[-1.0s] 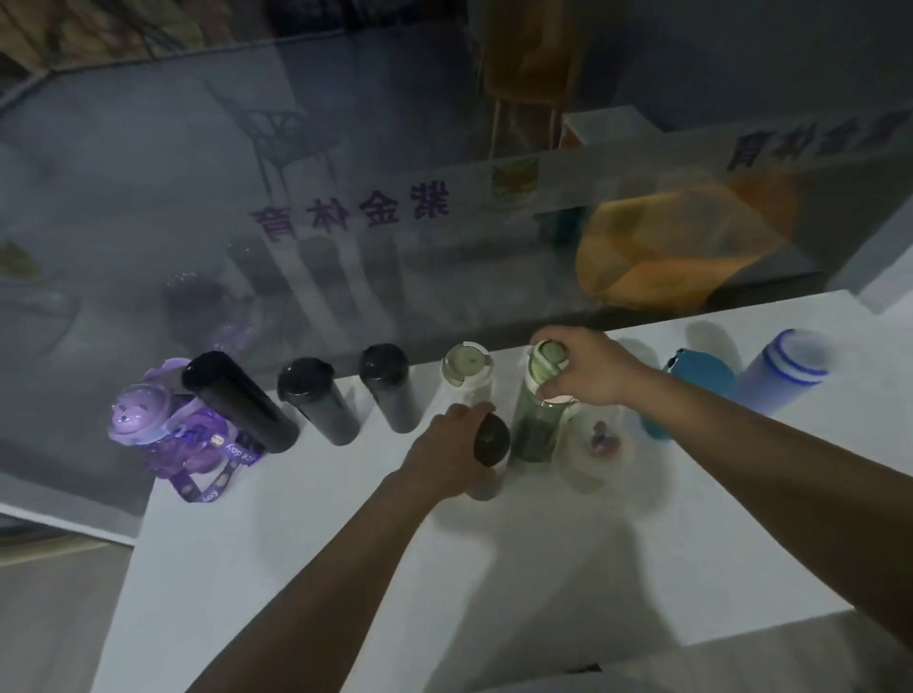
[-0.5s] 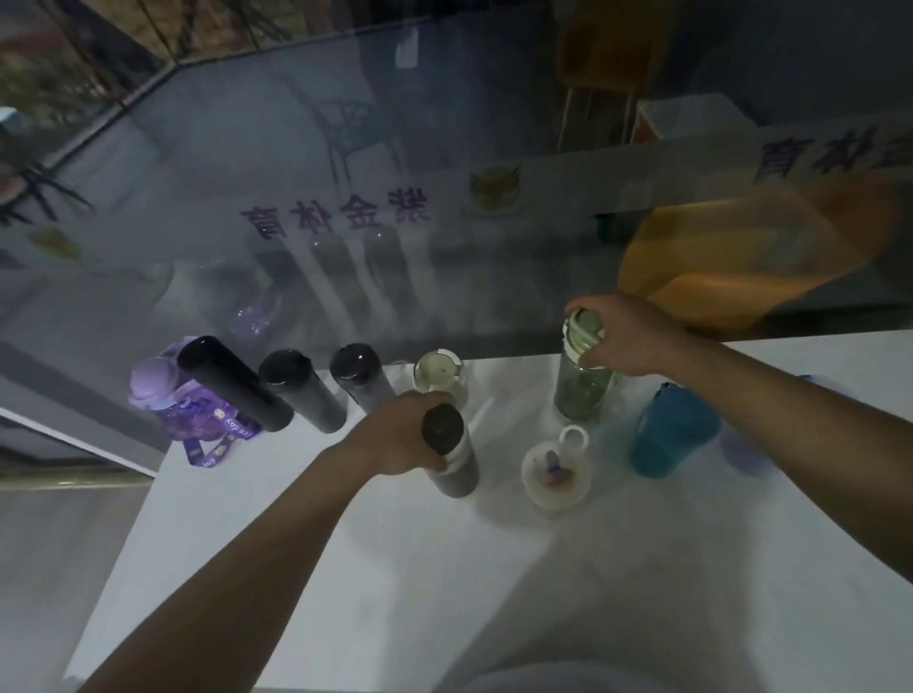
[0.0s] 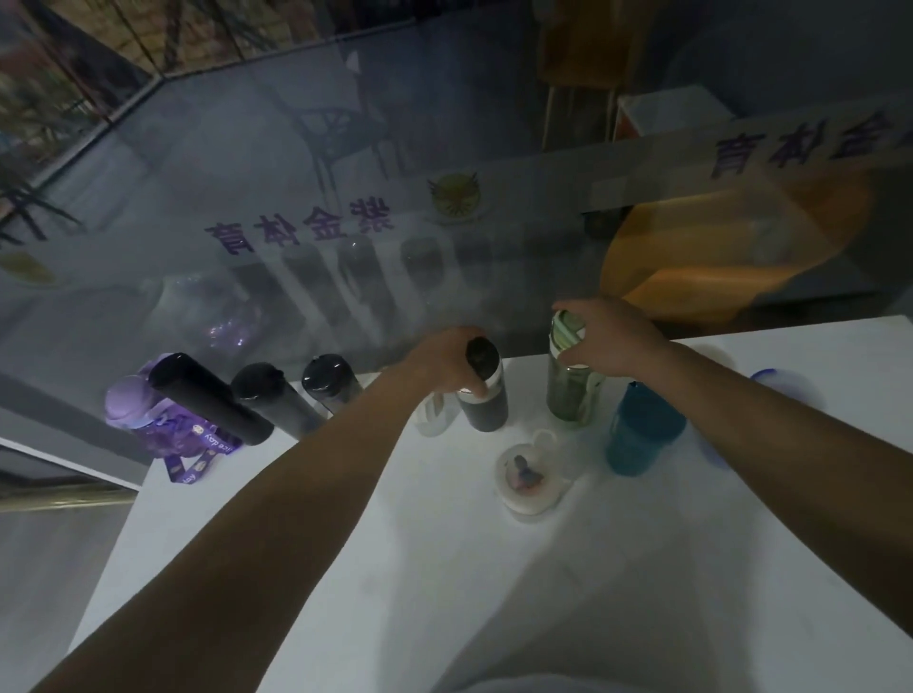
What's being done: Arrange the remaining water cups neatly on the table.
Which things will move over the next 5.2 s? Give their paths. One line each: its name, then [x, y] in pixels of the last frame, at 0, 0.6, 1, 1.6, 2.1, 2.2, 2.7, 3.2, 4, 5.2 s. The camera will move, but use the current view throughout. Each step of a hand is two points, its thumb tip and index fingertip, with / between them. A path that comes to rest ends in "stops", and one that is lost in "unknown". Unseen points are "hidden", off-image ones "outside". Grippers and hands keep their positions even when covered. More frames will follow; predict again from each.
white cup with figurine lid and loop: [528, 480] [528, 480] [528, 480] [528, 480] [530, 475] [534, 473] [536, 477] [580, 499] [609, 503] [606, 508]
teal plastic bottle: [643, 427] [643, 427] [643, 427] [643, 427] [643, 427] [643, 427] [641, 430] [649, 380] [664, 369] [653, 370]
lavender cup with blue-rimmed lid: [752, 414] [752, 414] [752, 414] [752, 414] [752, 414] [752, 414] [752, 414] [752, 414] [752, 414] [733, 363]
left hand: [487, 390]/[491, 345] [499, 391]/[502, 347] [502, 389]/[502, 342] [468, 417]/[457, 374] [538, 529]/[512, 437] [546, 527]/[515, 436] [556, 524]/[536, 456] [617, 536]/[591, 489] [661, 543]/[605, 469] [648, 598]/[568, 520]
right hand: [560, 359]/[556, 302] [563, 357]/[558, 301] [563, 353]/[561, 298] [557, 358]/[546, 302] [621, 386]/[642, 340] [662, 423]/[681, 381] [652, 456]/[642, 382] [663, 391]/[638, 348] [679, 372]/[668, 313] [734, 366]/[732, 309]

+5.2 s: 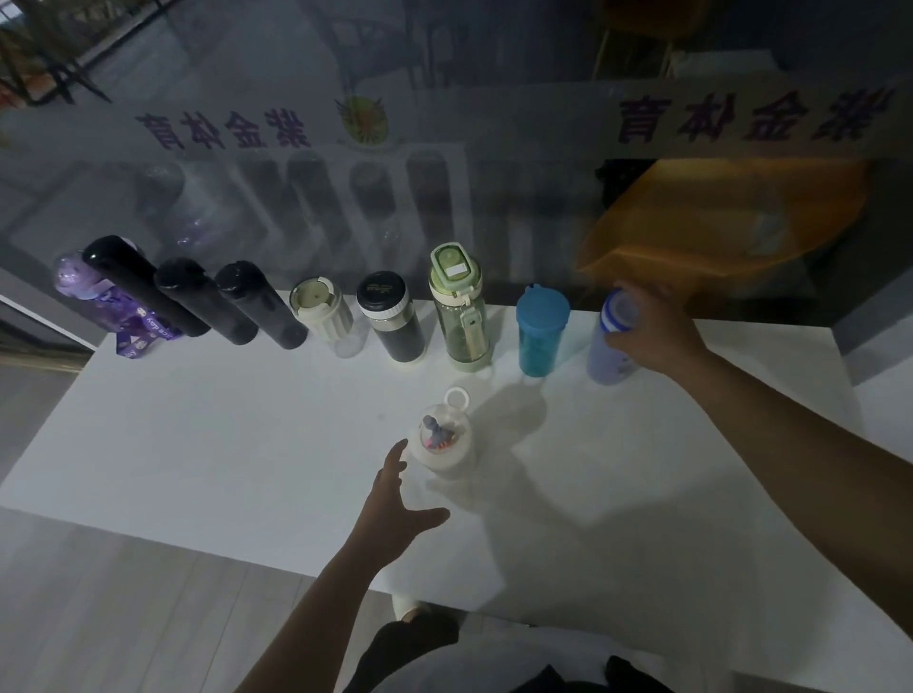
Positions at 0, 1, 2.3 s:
white cup with figurine lid and loop: [442, 439] [454, 437] [720, 352]
left hand: [449, 515]/[409, 443] [407, 505]/[404, 432] [508, 515]/[486, 440]
right hand: [603, 338]/[619, 284] [424, 434]/[477, 410] [684, 358]/[756, 324]

